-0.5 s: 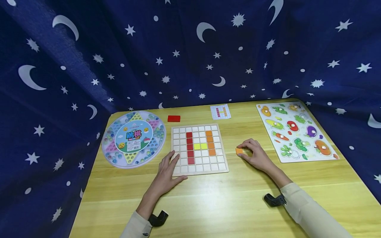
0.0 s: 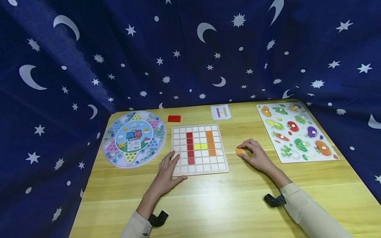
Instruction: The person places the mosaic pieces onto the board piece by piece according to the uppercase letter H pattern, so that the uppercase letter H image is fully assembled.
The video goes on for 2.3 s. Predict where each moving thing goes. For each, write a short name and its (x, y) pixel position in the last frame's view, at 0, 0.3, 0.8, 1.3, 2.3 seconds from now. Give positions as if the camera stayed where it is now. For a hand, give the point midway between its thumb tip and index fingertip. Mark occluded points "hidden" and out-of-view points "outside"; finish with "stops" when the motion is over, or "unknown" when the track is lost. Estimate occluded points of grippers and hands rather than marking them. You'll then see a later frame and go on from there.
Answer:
orange square mosaic tile: (239, 151) (240, 151) (217, 155) (213, 158) (213, 159)
right hand: (244, 153) (243, 152) (221, 158) (216, 161) (217, 162)

